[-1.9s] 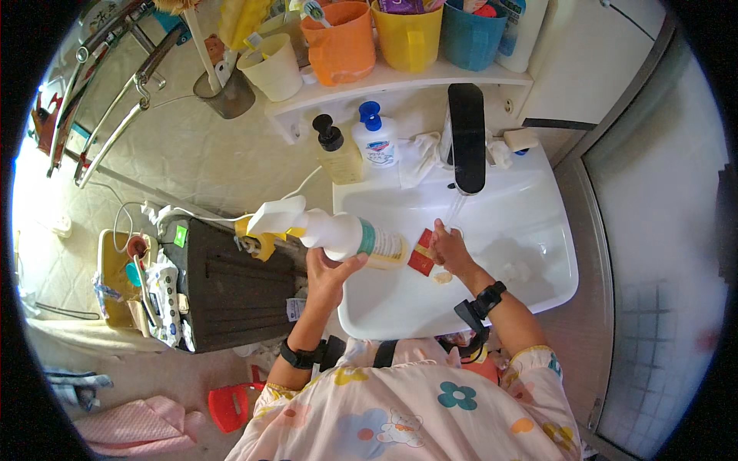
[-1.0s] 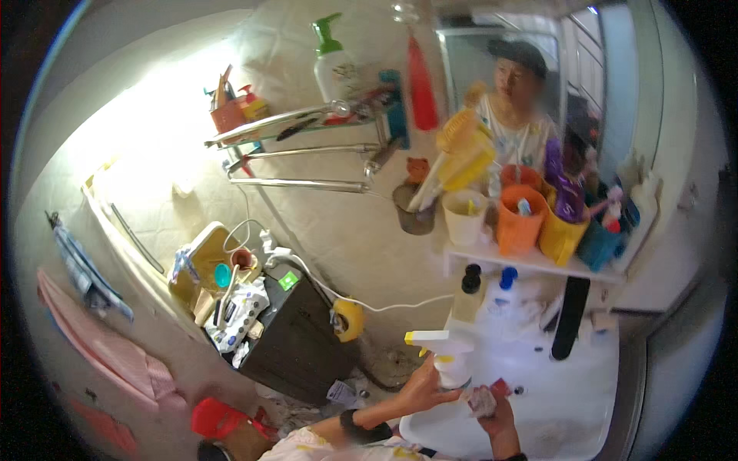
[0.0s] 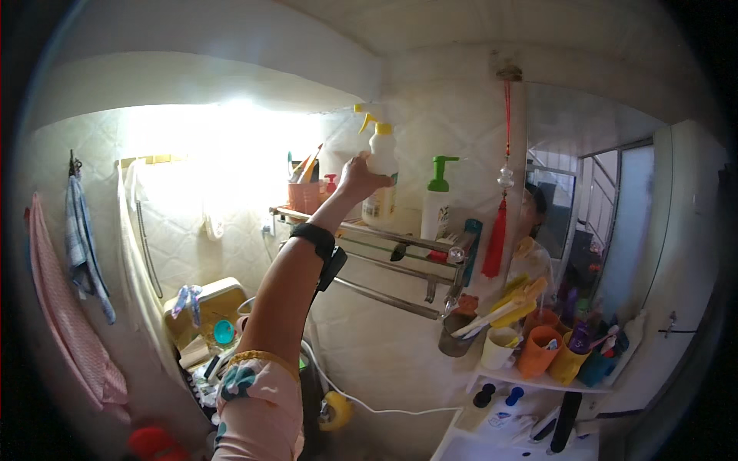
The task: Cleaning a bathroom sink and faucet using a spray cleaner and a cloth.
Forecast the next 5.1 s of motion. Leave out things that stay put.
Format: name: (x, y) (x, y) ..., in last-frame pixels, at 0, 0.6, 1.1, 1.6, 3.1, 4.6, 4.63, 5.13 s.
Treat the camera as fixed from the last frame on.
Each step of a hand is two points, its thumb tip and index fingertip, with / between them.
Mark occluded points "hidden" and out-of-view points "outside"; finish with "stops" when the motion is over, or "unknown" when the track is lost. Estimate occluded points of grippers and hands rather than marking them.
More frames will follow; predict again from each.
left hand: (392, 184)/(374, 161) (388, 196)/(379, 180) (376, 209)/(370, 186) outside outside outside outside outside
right hand: outside outside outside outside outside/(509, 459) outside outside outside/(518, 460)

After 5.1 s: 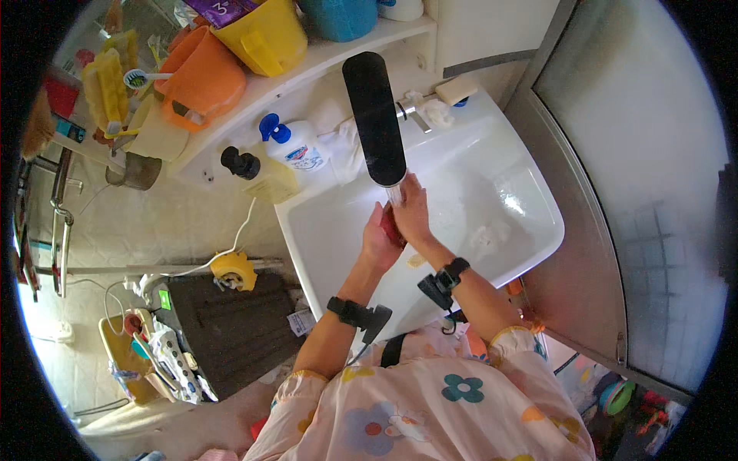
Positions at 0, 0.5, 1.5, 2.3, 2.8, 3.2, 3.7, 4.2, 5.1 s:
red packet with gold stripe: (391, 227) (383, 226) (366, 223) (351, 248) (382, 192) (357, 214) (319, 246) (299, 300) (317, 299)
white wipe cloth: (408, 196) (390, 200) (414, 256) (427, 152) (386, 212) (388, 207) (410, 201) (340, 232) (431, 265)
small beige soap piece: (415, 260) (415, 260) (412, 263) (415, 134) (413, 131) stops
left hand: (379, 202)/(405, 194) (376, 199)/(400, 193) (359, 227)/(360, 203) (344, 251)/(344, 232) (365, 203)/(385, 193) (374, 194)/(395, 188) (312, 247)/(313, 229) (284, 306)/(280, 286) (291, 311)/(291, 288)
right hand: (394, 196)/(396, 180) (386, 210)/(394, 191) (416, 259)/(415, 252) (426, 134)/(423, 135) (378, 206)/(380, 199) (379, 208)/(394, 185) (398, 189)/(415, 181) (343, 244)/(335, 232) (441, 276)/(427, 265)

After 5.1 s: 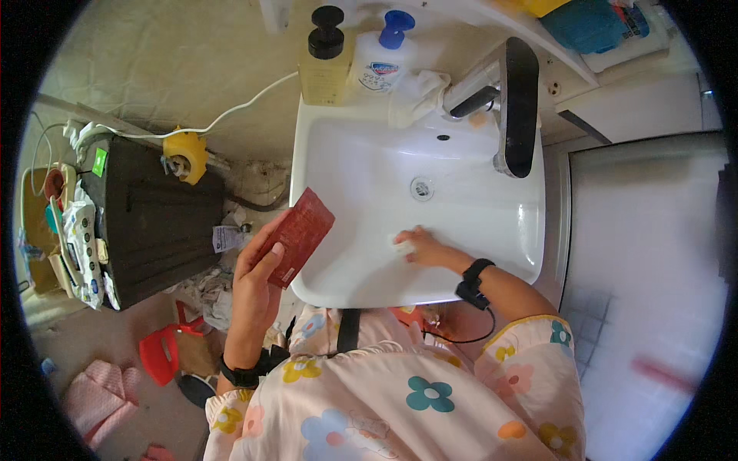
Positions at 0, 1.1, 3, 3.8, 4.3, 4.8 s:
red packet with gold stripe: (297, 237) hidden (416, 184) (470, 185) (461, 182) (451, 188)
white wipe cloth: (404, 245) (449, 174) (445, 186) (504, 175) (496, 166) (501, 166)
right hand: (408, 260)/(399, 243) (459, 153)/(449, 149) (455, 144)/(449, 172) (527, 149)/(506, 146) (511, 138)/(489, 137) (512, 137)/(492, 138)

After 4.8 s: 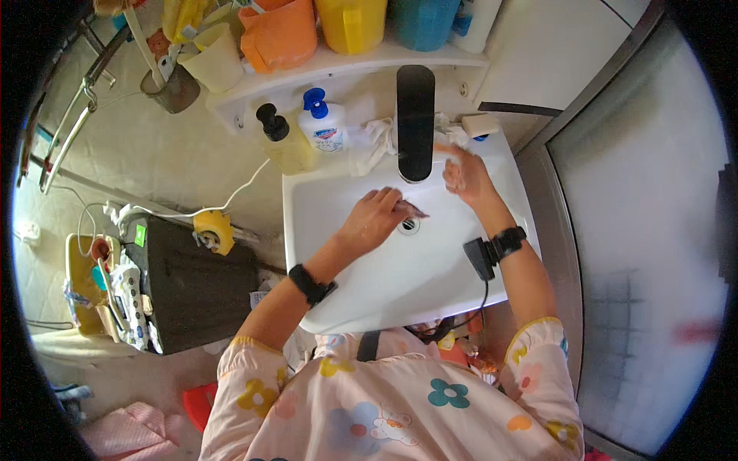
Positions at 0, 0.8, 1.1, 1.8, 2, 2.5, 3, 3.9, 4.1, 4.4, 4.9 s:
red packet with gold stripe: (409, 209) (383, 238) (404, 231) (376, 276) (302, 265) (99, 255) hidden hidden hidden hidden hidden
white wipe cloth: (453, 176) (442, 248) (462, 245) (403, 285) (357, 295) (114, 281) hidden (61, 170) (156, 235) (357, 249) (385, 245)
left hand: (399, 219)/(404, 215) (331, 246)/(334, 228) (314, 256)/(316, 242) (235, 298)/(231, 289) (223, 310)/(222, 301) (222, 319)/(220, 310) (217, 329)/(212, 319) (218, 345)/(215, 337) (219, 340)/(217, 332) (228, 340)/(227, 333) (243, 332)/(243, 325)
right hand: (453, 148)/(438, 155) (419, 242)/(427, 248) (436, 238)/(439, 245) (393, 278)/(402, 279) (333, 283)/(345, 286) (106, 275)/(112, 273) unknown

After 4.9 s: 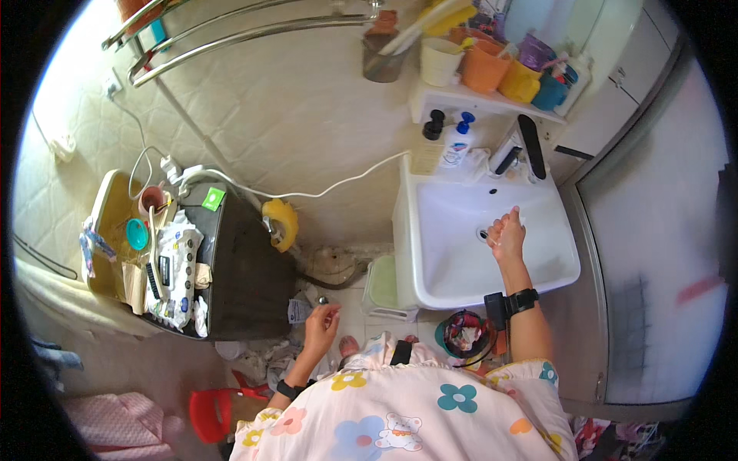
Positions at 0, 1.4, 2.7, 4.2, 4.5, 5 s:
white wipe cloth: (496, 236) (435, 273) (451, 284) (452, 275) (452, 269) (435, 274)
left hand: (337, 315)/(338, 309) (441, 272)/(442, 258) (448, 277)/(445, 260) (452, 268)/(457, 261) (447, 271)/(447, 261) (432, 253)/(433, 250)
right hand: (517, 207)/(505, 225) (452, 281)/(457, 279) (493, 277)/(488, 276) (486, 263)/(478, 258) (472, 268)/(468, 266) (455, 264)/(457, 266)

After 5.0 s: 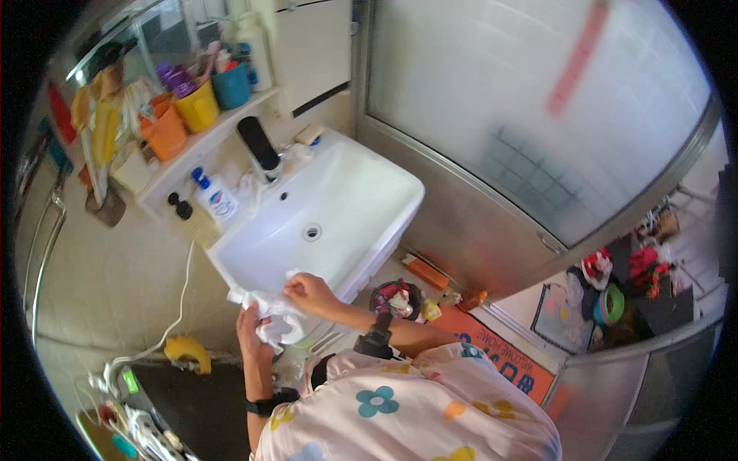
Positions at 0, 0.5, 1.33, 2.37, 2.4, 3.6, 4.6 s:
white wipe cloth: (274, 315) (286, 306) (304, 299) (308, 319) (306, 319) (319, 287) (293, 268)
left hand: (253, 305)/(255, 299) (266, 298)/(271, 292) (259, 301)/(274, 299) (278, 333)/(277, 330) (269, 332)/(270, 331) (337, 299)/(292, 282) (260, 283)/(269, 272)
right hand: (284, 293)/(291, 290) (291, 289)/(299, 297) (314, 290)/(310, 286) (326, 278)/(330, 286) (328, 276)/(334, 285) (325, 280)/(315, 282) (310, 273)/(300, 261)

